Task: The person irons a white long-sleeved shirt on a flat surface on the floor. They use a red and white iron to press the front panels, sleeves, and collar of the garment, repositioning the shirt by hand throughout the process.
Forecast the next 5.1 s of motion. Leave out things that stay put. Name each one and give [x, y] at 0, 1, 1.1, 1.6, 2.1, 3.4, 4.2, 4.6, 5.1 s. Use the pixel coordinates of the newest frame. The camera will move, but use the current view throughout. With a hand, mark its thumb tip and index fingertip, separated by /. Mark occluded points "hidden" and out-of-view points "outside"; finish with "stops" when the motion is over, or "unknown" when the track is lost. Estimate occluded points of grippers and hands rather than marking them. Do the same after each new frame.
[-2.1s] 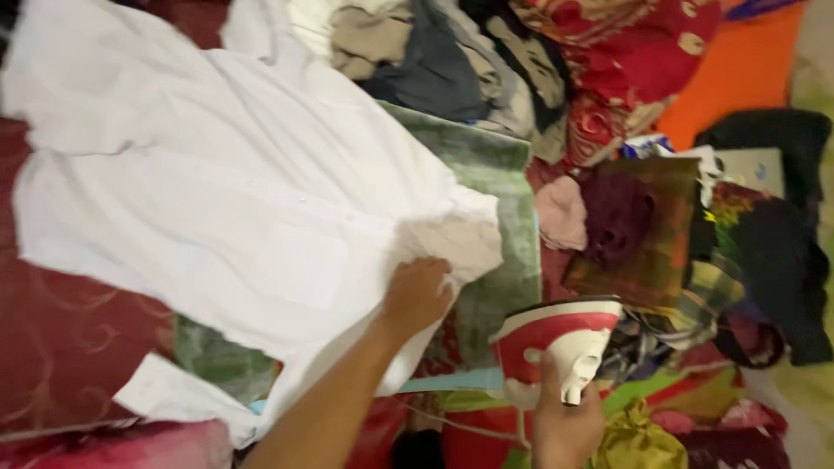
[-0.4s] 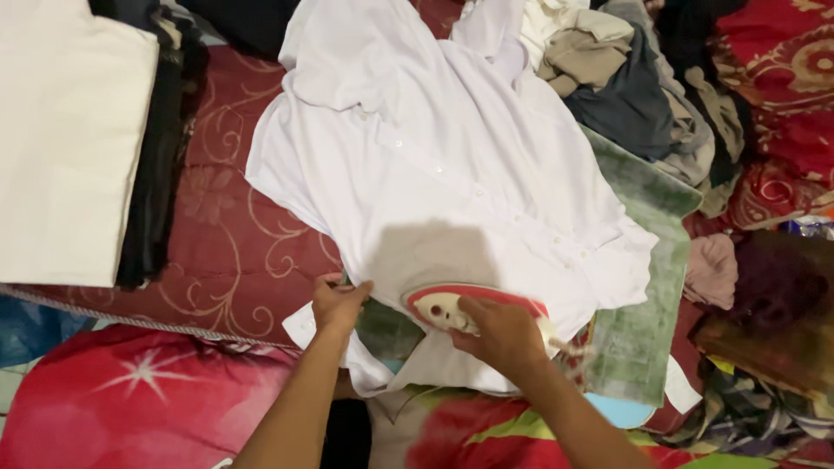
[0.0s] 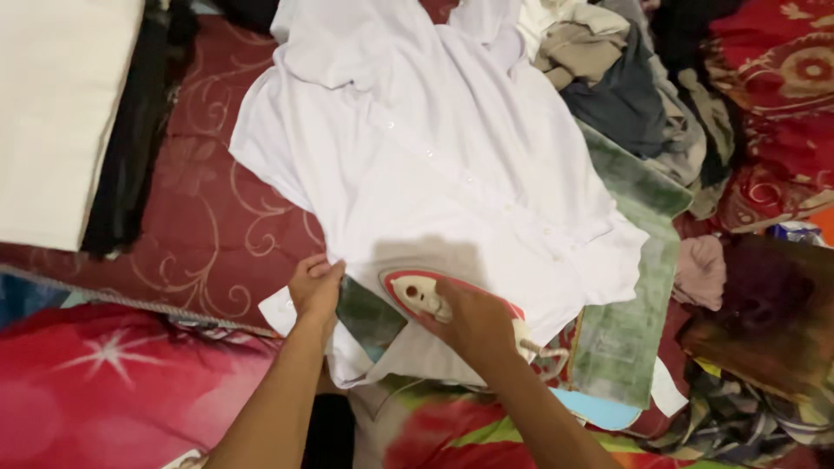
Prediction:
white long-sleeved shirt: [437, 182] [470, 175] stops
red and white iron: [450, 306] [554, 313] [566, 312] [588, 300] [528, 261] [545, 268] [529, 283] [566, 289] [550, 298]
left hand: [345, 259]/[329, 252] [453, 275]/[450, 226] [474, 279]/[472, 229] [467, 291]/[465, 212] [432, 205]/[444, 166] [482, 229]/[490, 183] [483, 226]/[498, 181] [513, 240]/[532, 204] [506, 241]/[525, 209]
right hand: [424, 309]/[445, 285] [545, 301]/[575, 301] [555, 297]/[585, 297] [585, 281]/[613, 290] [506, 256]/[531, 246] [541, 256]/[570, 250] [527, 260]/[554, 246] [573, 267]/[602, 268] [556, 279]/[583, 278]

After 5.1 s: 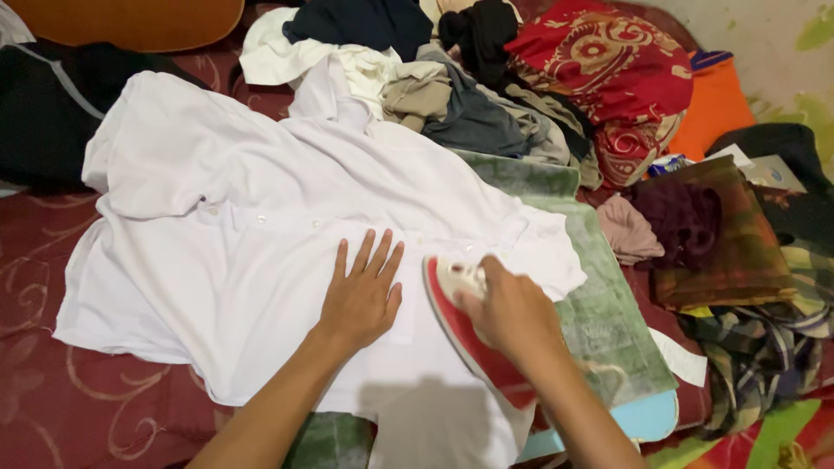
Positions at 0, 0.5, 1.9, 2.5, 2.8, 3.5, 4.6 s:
red and white iron: [472, 317] [498, 325] [502, 323] [475, 295] [542, 357] [569, 331] [548, 340]
left hand: [398, 287]/[398, 243] [397, 304]/[399, 255] [414, 288]/[419, 243] [409, 279]/[409, 237] [409, 281]/[408, 239] [490, 322]/[489, 274] [529, 247]/[528, 237]
right hand: [465, 292]/[490, 278] [492, 330]/[491, 296] [496, 295]/[519, 285] [466, 263]/[492, 254] [526, 332]/[547, 313] [561, 306]/[589, 296] [545, 304]/[574, 302]

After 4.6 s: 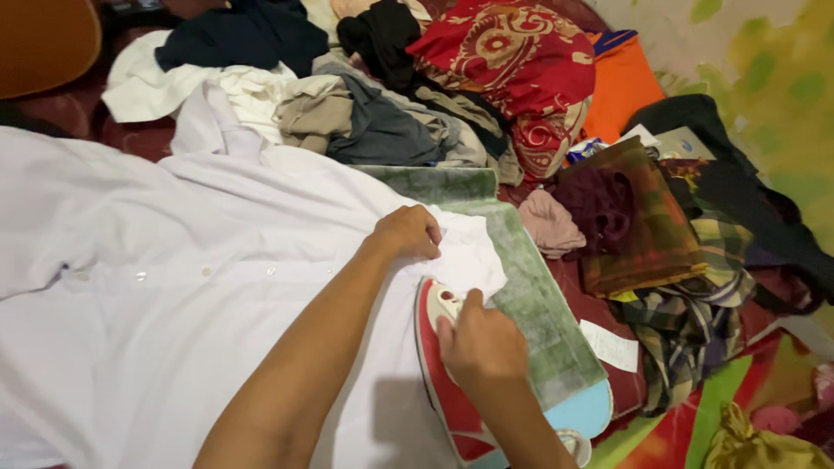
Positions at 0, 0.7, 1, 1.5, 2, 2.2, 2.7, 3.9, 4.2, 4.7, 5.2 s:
red and white iron: [451, 358] [458, 332] [442, 312] [477, 352] [405, 339] [417, 379] [483, 343] [322, 380] outside [174, 458] [376, 456]
left hand: [435, 256]/[434, 245] [444, 242]/[443, 240] [444, 235]/[445, 231] [373, 262]/[384, 245] [331, 302]/[338, 262] [329, 302]/[332, 261] [396, 360]/[381, 301] [179, 337]/[156, 304] [124, 419]/[73, 389] outside/[47, 421] [216, 448]/[179, 415]
right hand: [443, 320]/[473, 312] [446, 305]/[469, 285] [433, 288]/[455, 273] [461, 322]/[485, 309] [390, 314]/[415, 299] [404, 374]/[413, 341] [470, 320]/[491, 301] [311, 369]/[318, 328] outside/[222, 424] [164, 422]/[189, 370] [364, 437]/[376, 382]

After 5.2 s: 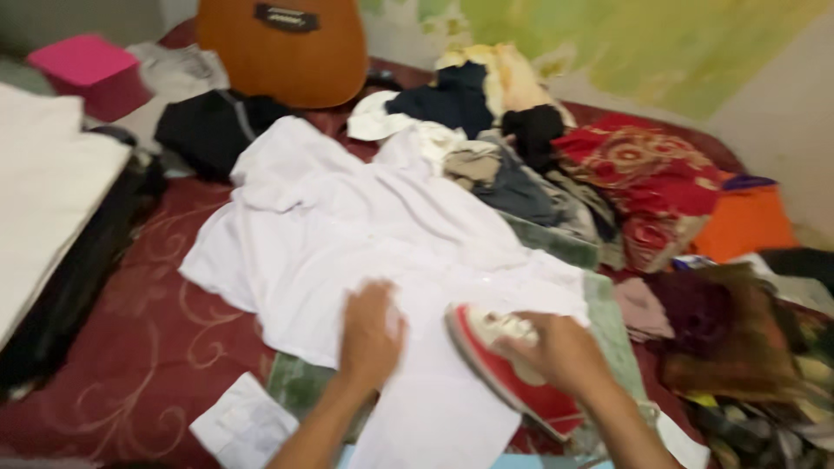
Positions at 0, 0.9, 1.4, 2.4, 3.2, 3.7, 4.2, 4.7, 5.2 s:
white long-sleeved shirt: [384, 261] [384, 241] [383, 153] outside outside outside outside outside outside
red and white iron: [508, 362] [669, 354] [688, 298] stops
left hand: [400, 321]/[390, 290] [555, 304]/[550, 306] [579, 54]/[581, 70] unknown
right hand: [503, 348]/[514, 325] [651, 366]/[712, 388] [599, 41]/[585, 73] unknown

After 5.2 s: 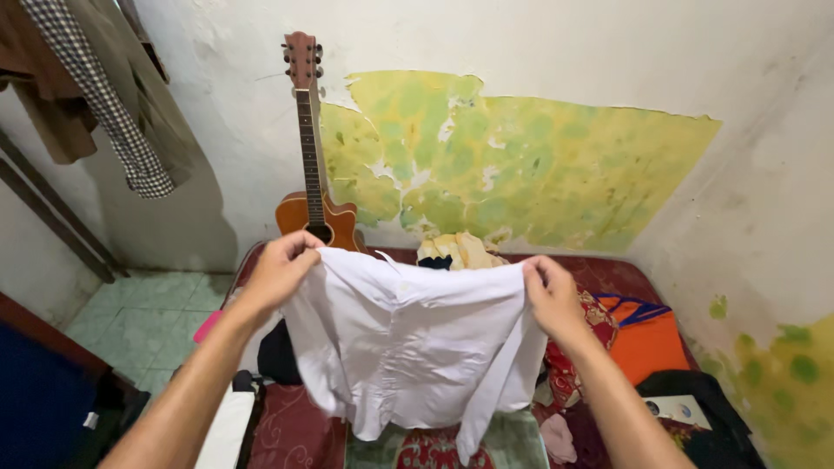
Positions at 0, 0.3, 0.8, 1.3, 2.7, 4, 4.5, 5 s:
white long-sleeved shirt: [417, 341] [405, 352] [391, 337] [423, 272] [417, 393] [417, 385] stops
left hand: [322, 255]/[326, 255] [308, 263]/[309, 266] [340, 231]/[339, 231] [355, 243]/[355, 243] outside/[401, 452] [508, 384]/[504, 387] [487, 379]/[489, 369] outside/[464, 465]
right hand: [525, 267]/[519, 273] [520, 272]/[513, 281] [498, 262]/[500, 262] [512, 264]/[510, 264] outside outside outside outside

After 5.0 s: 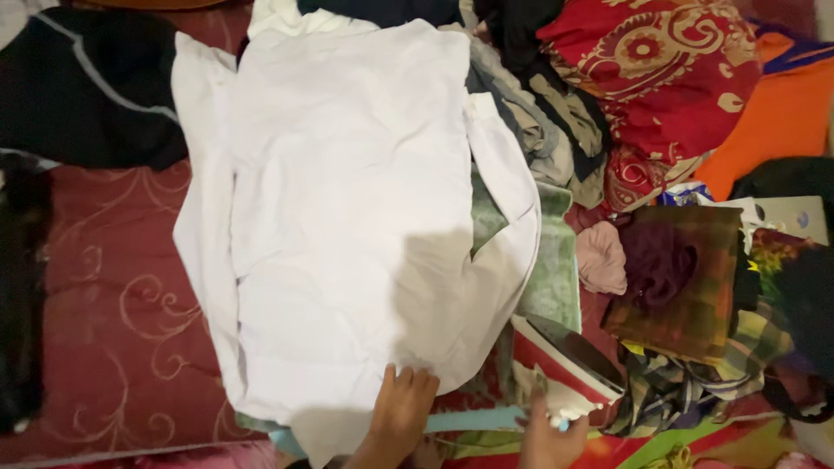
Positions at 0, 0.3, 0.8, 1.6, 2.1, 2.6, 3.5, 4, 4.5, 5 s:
white long-sleeved shirt: [352, 221] [347, 222] [343, 225] [343, 225] [343, 225] [343, 225] [346, 248] [329, 259] [331, 263] [342, 254]
red and white iron: [563, 371] [574, 374] [428, 354] [436, 299] [401, 320] [431, 311] [405, 393] [348, 403] [337, 442] [396, 430]
left hand: [424, 402]/[433, 381] [422, 401]/[429, 380] [338, 376]/[326, 329] [303, 338]/[279, 286] [324, 366]/[310, 303] [327, 390]/[316, 331] [287, 464]/outside outside/[263, 468] outside [239, 442]/[233, 443]
right hand: [537, 390]/[570, 397] [552, 386]/[567, 388] [418, 340]/[452, 351] [420, 287]/[447, 295] [377, 320]/[404, 309] [415, 300]/[443, 308] [375, 444]/[379, 402] [316, 462]/[329, 413] outside/[301, 454] outside/[402, 445]

